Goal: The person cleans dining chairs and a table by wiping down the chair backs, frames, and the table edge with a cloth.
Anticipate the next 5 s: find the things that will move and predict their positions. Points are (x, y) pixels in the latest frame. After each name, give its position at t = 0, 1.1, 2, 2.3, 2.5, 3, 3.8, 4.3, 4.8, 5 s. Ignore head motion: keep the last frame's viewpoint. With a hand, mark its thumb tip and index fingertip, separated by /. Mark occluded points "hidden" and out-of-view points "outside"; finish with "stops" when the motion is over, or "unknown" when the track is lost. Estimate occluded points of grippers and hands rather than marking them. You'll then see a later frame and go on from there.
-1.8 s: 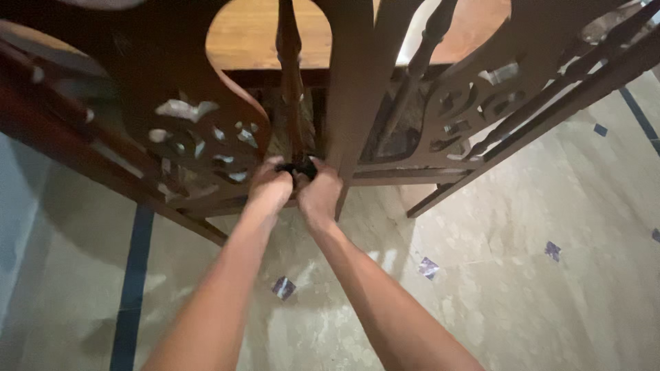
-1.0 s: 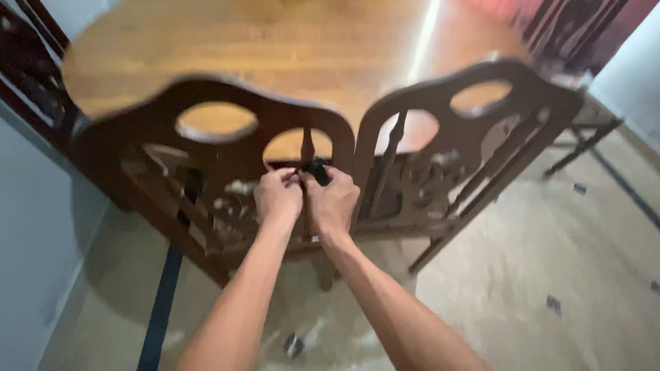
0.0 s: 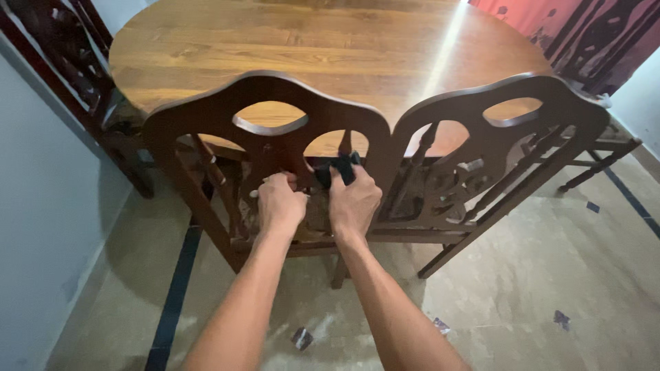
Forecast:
dark green cleaning cloth: (338, 170) (332, 172) (332, 231) (310, 229) (310, 227) (305, 236) (298, 229) (302, 227) (305, 226) (315, 214)
left hand: (302, 194)/(290, 180) (288, 193)/(293, 172) (298, 236)/(302, 224) (294, 245)/(296, 236) (295, 246)/(299, 237) (295, 245)/(287, 239) (287, 249)/(286, 242) (284, 245)/(289, 238) (290, 251)/(291, 240) (296, 249)/(297, 241)
right hand: (336, 170)/(344, 169) (336, 196)/(329, 164) (332, 239)/(332, 225) (315, 238)/(322, 241) (313, 226)/(319, 219) (318, 240)/(322, 238) (324, 222)/(323, 215) (320, 219)/(327, 223) (324, 217)/(328, 219) (333, 200)/(341, 202)

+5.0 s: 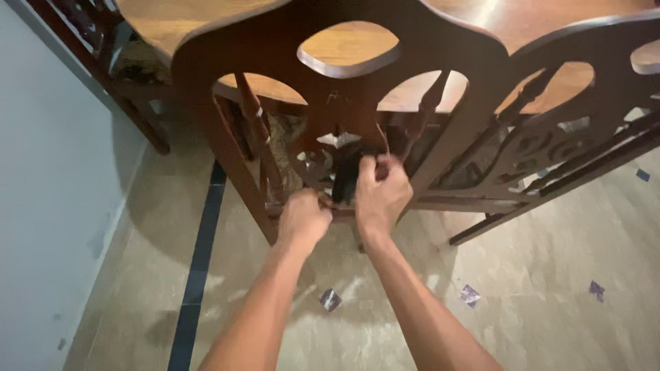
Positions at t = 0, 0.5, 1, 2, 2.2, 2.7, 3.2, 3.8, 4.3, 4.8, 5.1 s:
dark green cleaning cloth: (346, 173) (333, 191) (336, 183) (296, 174) (300, 183) (305, 195) (325, 207) (297, 203) (290, 212) (289, 229) (280, 222)
left hand: (323, 211)/(323, 202) (320, 202)/(321, 199) (316, 203)/(313, 196) (294, 195)/(294, 182) (294, 208)/(294, 180) (287, 171)/(286, 164) (289, 208)/(293, 201) (270, 228)/(276, 219) (276, 224)/(277, 225) (274, 232)/(280, 224) (275, 230)/(275, 229)
right hand: (369, 156)/(378, 160) (342, 194)/(350, 197) (364, 146)/(358, 162) (310, 181)/(306, 168) (315, 197)/(307, 185) (318, 182)/(305, 165) (334, 218)/(330, 215) (304, 214)/(301, 197) (299, 214)/(296, 211) (301, 223)/(303, 212) (285, 228)/(283, 215)

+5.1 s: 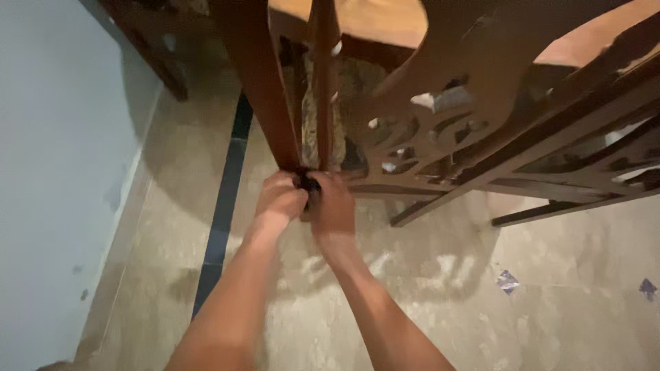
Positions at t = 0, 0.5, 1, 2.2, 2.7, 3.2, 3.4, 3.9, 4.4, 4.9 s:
dark green cleaning cloth: (308, 184) (312, 176) (327, 166) (317, 76) (279, 18) outside outside outside (228, 139) (280, 202)
left hand: (300, 193)/(299, 192) (297, 186)/(299, 182) (326, 181)/(317, 169) (295, 52)/(282, 43) outside outside outside (142, 36)/(146, 3) (231, 161)/(241, 130) (277, 215)/(268, 198)
right hand: (317, 193)/(314, 177) (315, 193)/(313, 178) (336, 166)/(333, 148) (329, 59)/(337, 51) outside outside outside (166, 33)/(166, 10) (258, 148)/(241, 127) (287, 231)/(272, 213)

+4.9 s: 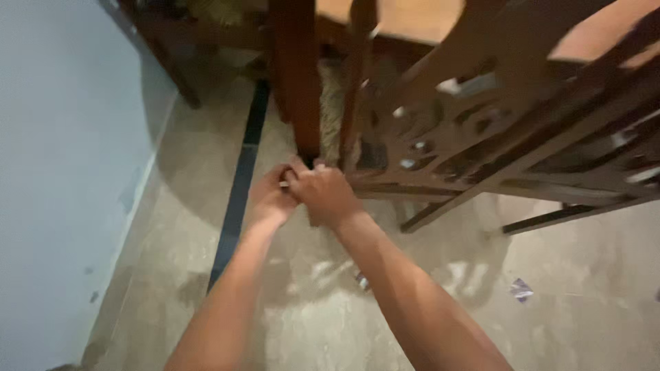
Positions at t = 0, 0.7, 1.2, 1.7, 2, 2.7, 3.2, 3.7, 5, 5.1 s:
dark green cleaning cloth: (301, 169) (311, 206) (316, 203) (408, 200) (377, 200) (407, 189) (446, 216) (495, 195) (494, 206) (502, 202)
left hand: (297, 184)/(289, 167) (306, 230)/(300, 217) (319, 226)/(312, 215) (341, 230)/(341, 212) (359, 214)/(354, 195) (400, 199)/(396, 189) (429, 222)/(433, 208) (467, 219)/(458, 199) (442, 201)/(436, 197) (449, 196)/(442, 194)
right hand: (309, 197)/(295, 177) (324, 226)/(313, 206) (327, 222)/(321, 202) (393, 213)/(409, 195) (371, 224)/(367, 203) (393, 205)/(389, 184) (462, 221)/(457, 201) (505, 210)/(510, 202) (512, 203)/(508, 189) (519, 203)/(517, 182)

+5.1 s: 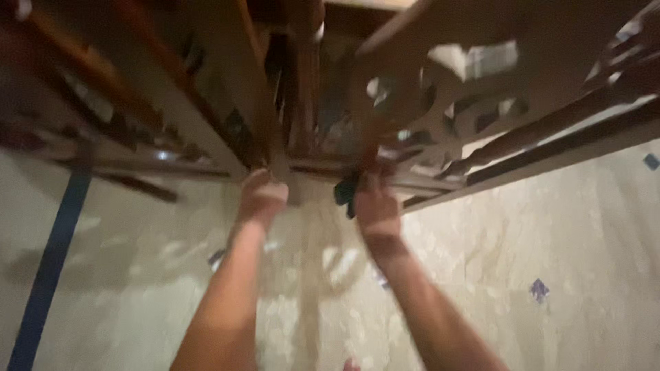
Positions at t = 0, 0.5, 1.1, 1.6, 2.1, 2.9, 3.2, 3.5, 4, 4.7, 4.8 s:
dark green cleaning cloth: (349, 192) (314, 181) (386, 197) (392, 194) (411, 205) (400, 200) (398, 197) (390, 210) (401, 193) (370, 175) (366, 173)
left hand: (283, 177)/(282, 175) (310, 180)/(319, 190) (363, 217)/(375, 196) (378, 203)/(383, 196) (405, 219)/(409, 187) (380, 214)/(398, 181) (375, 224)/(393, 180) (369, 236)/(387, 190) (377, 215)/(390, 178) (351, 191)/(362, 169) (352, 190)/(364, 159)
right hand: (367, 195)/(369, 171) (316, 202)/(306, 189) (395, 210)/(393, 199) (384, 213)/(385, 188) (421, 219)/(420, 202) (425, 189)/(419, 195) (414, 199)/(409, 205) (412, 195)/(406, 202) (407, 189)/(405, 194) (376, 175)/(375, 166) (375, 176)/(380, 167)

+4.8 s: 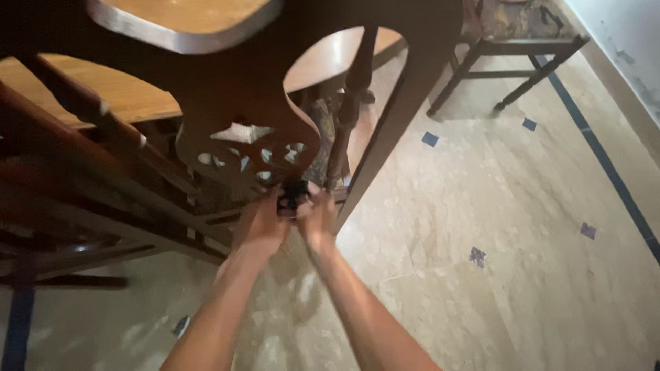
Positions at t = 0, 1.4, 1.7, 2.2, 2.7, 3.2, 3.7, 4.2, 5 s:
dark green cleaning cloth: (293, 196) (368, 191) (371, 165) (413, 72) outside outside outside outside hidden
left hand: (282, 218)/(284, 184) (357, 195)/(351, 197) (357, 166)/(356, 178) (419, 63)/(383, 66) outside outside outside outside unknown
right hand: (303, 194)/(306, 184) (366, 192)/(374, 198) (369, 166)/(373, 172) (400, 84)/(406, 108) outside outside outside outside unknown

